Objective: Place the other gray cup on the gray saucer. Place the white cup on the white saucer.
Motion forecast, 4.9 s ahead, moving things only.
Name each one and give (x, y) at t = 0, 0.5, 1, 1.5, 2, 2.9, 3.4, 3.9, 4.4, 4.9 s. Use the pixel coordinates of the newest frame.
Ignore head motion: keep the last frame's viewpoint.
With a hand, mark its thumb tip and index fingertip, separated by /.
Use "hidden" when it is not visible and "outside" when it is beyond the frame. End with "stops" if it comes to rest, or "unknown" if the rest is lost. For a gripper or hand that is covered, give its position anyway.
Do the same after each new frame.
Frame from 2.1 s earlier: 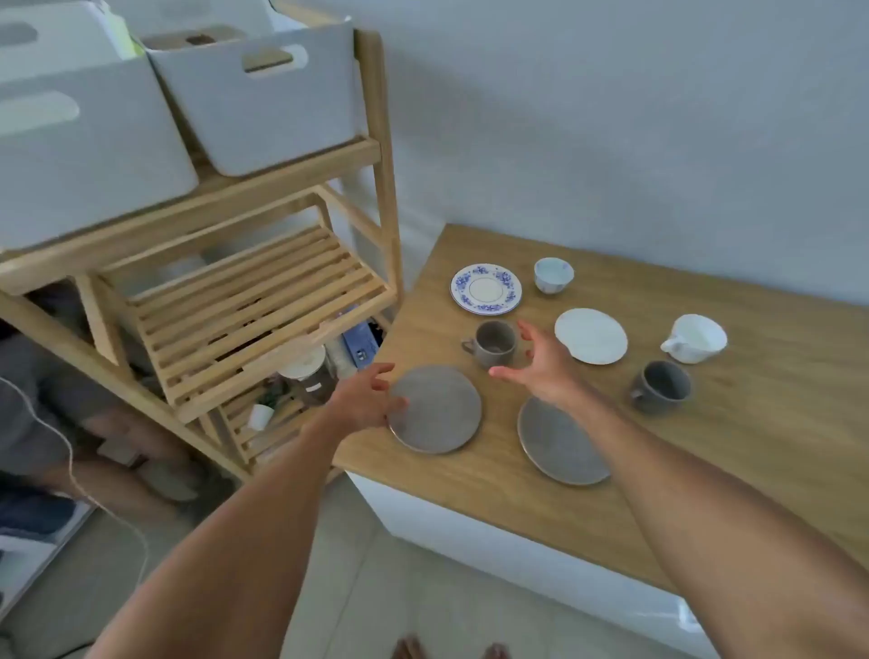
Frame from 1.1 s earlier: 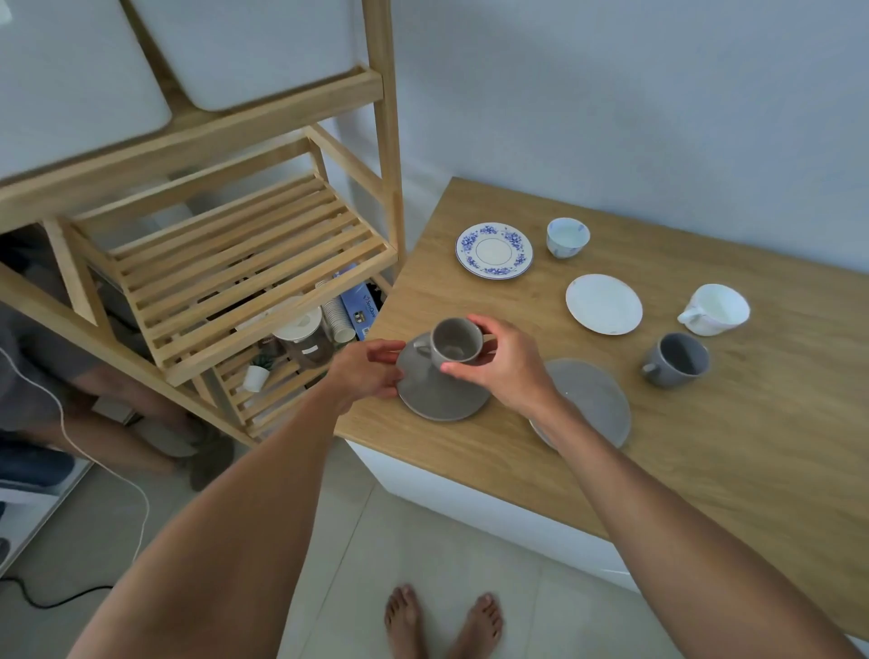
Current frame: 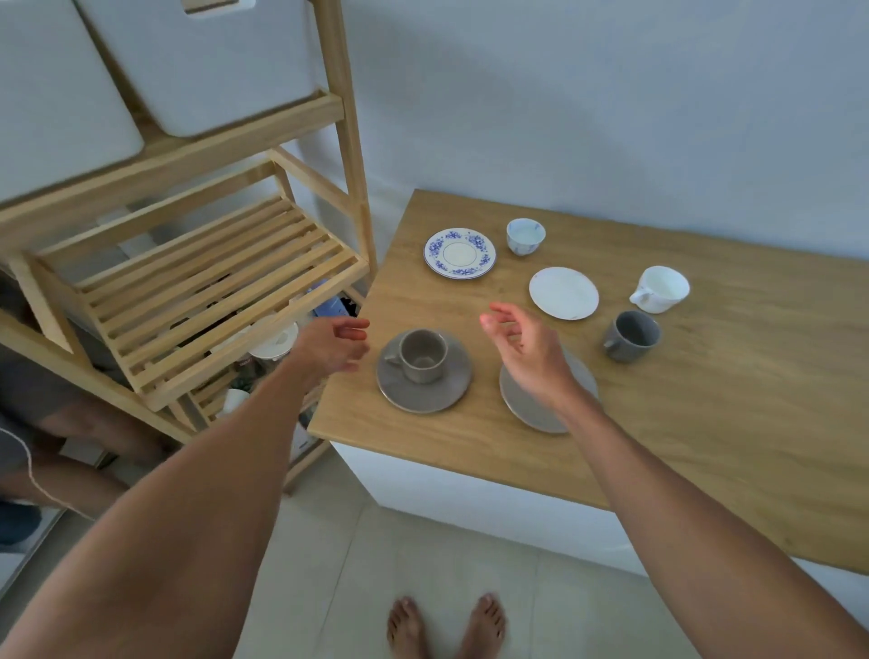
gray cup: (631, 337) (631, 337) (631, 337) (625, 336) (567, 372) stops
white cup: (660, 289) (660, 289) (660, 289) (660, 289) (660, 289) (660, 289) (660, 289) (660, 280) (582, 268) (569, 279)
left hand: (366, 350)/(367, 331) (508, 311)/(510, 295) (527, 360)/(526, 338) (509, 376)/(522, 355) (513, 378)/(526, 355) (517, 331)/(525, 326) (528, 295)/(522, 286) (538, 293)/(536, 277) stops
right hand: (483, 317)/(491, 305) (625, 340)/(656, 308) (623, 352)/(657, 312) (613, 350)/(638, 319) (556, 393)/(582, 350) (619, 344)/(637, 330) (653, 295)/(687, 268) (636, 285)/(663, 276) (567, 277)/(591, 252) (552, 289)/(581, 260)

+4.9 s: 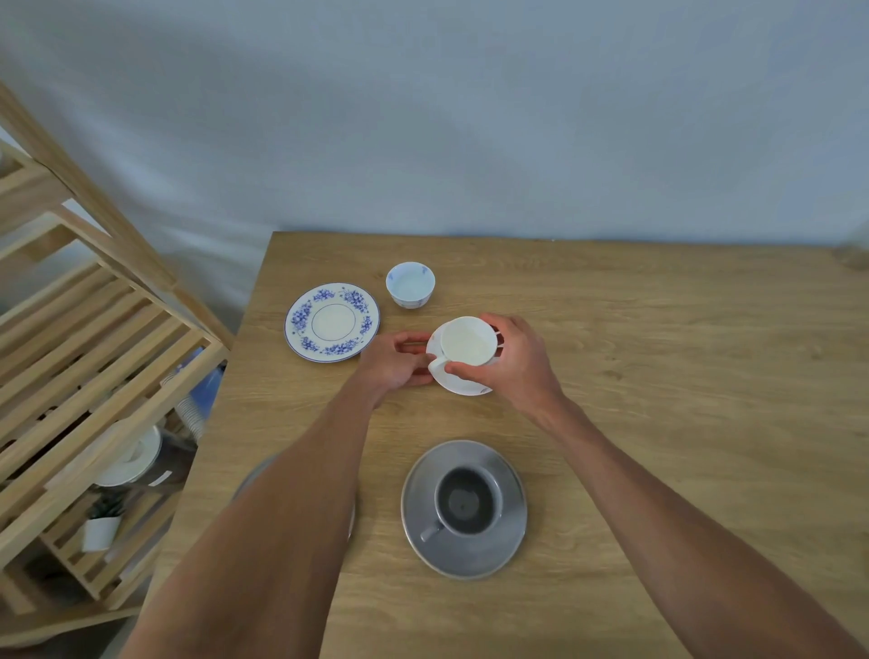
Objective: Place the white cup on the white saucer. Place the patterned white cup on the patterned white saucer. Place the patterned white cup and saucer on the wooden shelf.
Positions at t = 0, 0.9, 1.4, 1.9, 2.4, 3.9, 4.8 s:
patterned white cup: (410, 285) (410, 285) (401, 275) (330, 309) (333, 313) outside outside
blue-patterned white saucer: (333, 322) (333, 322) (333, 322) (333, 322) (333, 322) outside outside
left hand: (435, 362)/(433, 340) (303, 329)/(296, 316) (301, 341)/(290, 325) (300, 339)/(291, 322) (300, 339)/(291, 321) outside outside
right hand: (445, 371)/(480, 317) (398, 310)/(423, 248) (386, 297)/(401, 258) (323, 335)/(328, 287) (340, 275)/(353, 261) (64, 438)/(66, 421) outside

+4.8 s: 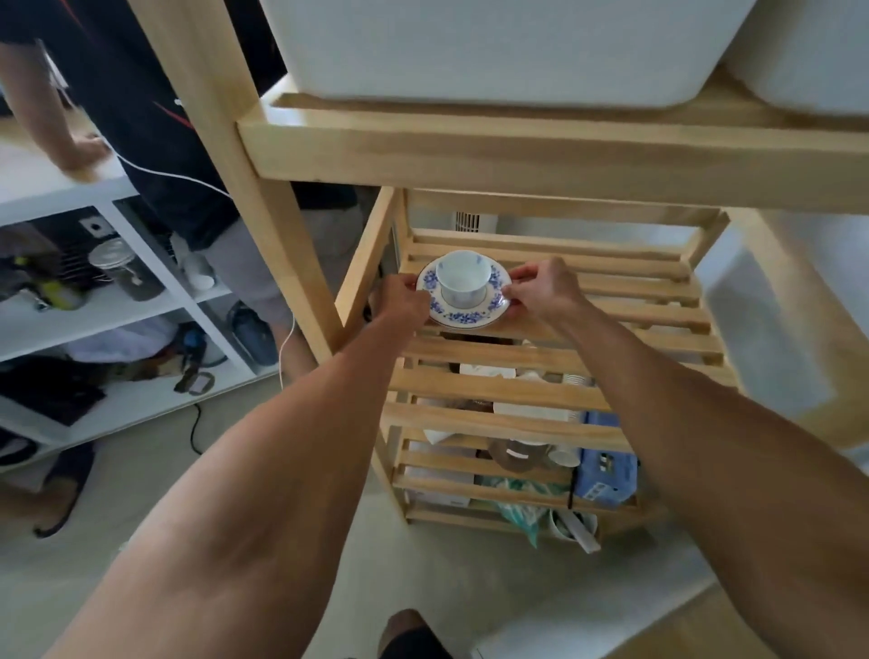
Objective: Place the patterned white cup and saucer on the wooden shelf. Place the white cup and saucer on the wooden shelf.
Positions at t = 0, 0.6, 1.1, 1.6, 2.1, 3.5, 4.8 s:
white cup: outside outside outside outside outside outside (621, 282)
patterned white cup: (463, 277) (458, 259) stops
blue-patterned white saucer: (464, 292) (459, 274) stops
white saucer: outside outside outside outside outside outside (615, 302)
left hand: (423, 299)/(421, 285) (421, 271)/(410, 257) (500, 309)/(493, 302) outside outside (818, 591)/(811, 548) (578, 304)/(579, 293)
right hand: (504, 294)/(510, 283) (495, 274)/(505, 265) (583, 327)/(584, 325) outside unknown

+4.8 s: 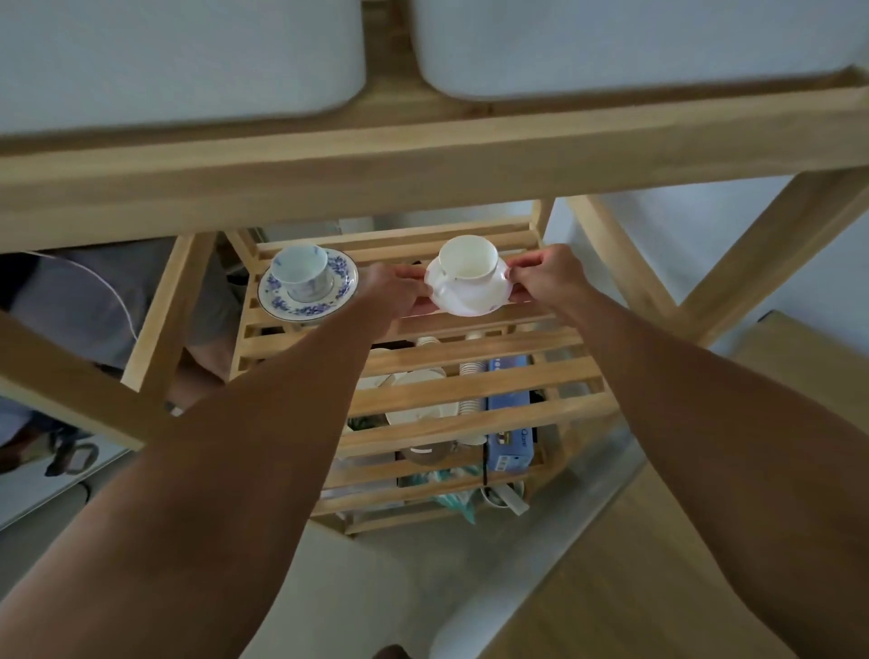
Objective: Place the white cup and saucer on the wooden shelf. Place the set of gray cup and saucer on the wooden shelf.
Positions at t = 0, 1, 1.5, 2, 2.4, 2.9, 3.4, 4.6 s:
gray cup: outside outside outside outside outside outside outside (302, 358)
gray saucer: outside outside outside outside outside outside outside (316, 387)
left hand: (433, 294)/(433, 282) (423, 287)/(416, 274) (492, 419)/(495, 392) outside outside outside outside (272, 351)/(275, 332)
right hand: (510, 277)/(509, 270) (510, 279)/(519, 271) (639, 461)/(632, 440) outside outside outside outside (307, 355)/(301, 321)

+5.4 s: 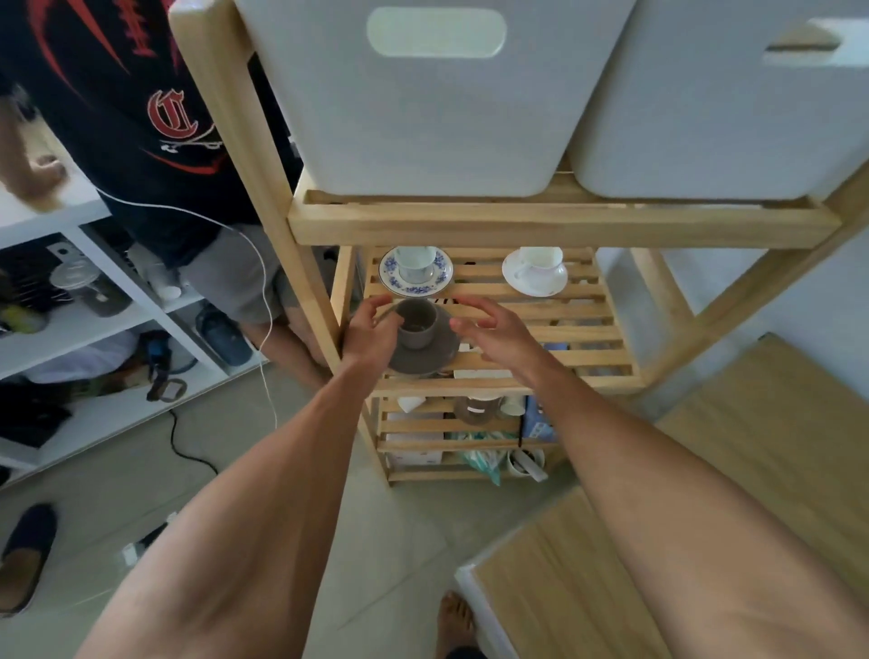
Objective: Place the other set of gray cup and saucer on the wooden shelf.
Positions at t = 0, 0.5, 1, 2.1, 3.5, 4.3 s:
gray cup: outside outside outside outside (556, 333) (552, 320)
gray saucer: outside outside outside outside (550, 352) (546, 339)
left hand: (399, 312)/(391, 293) (607, 427)/(595, 395) outside outside (552, 334)/(545, 312) (545, 319)/(538, 304)
right hand: (450, 318)/(452, 296) (695, 455)/(692, 434) outside outside (576, 341)/(572, 315) (572, 321)/(568, 299)

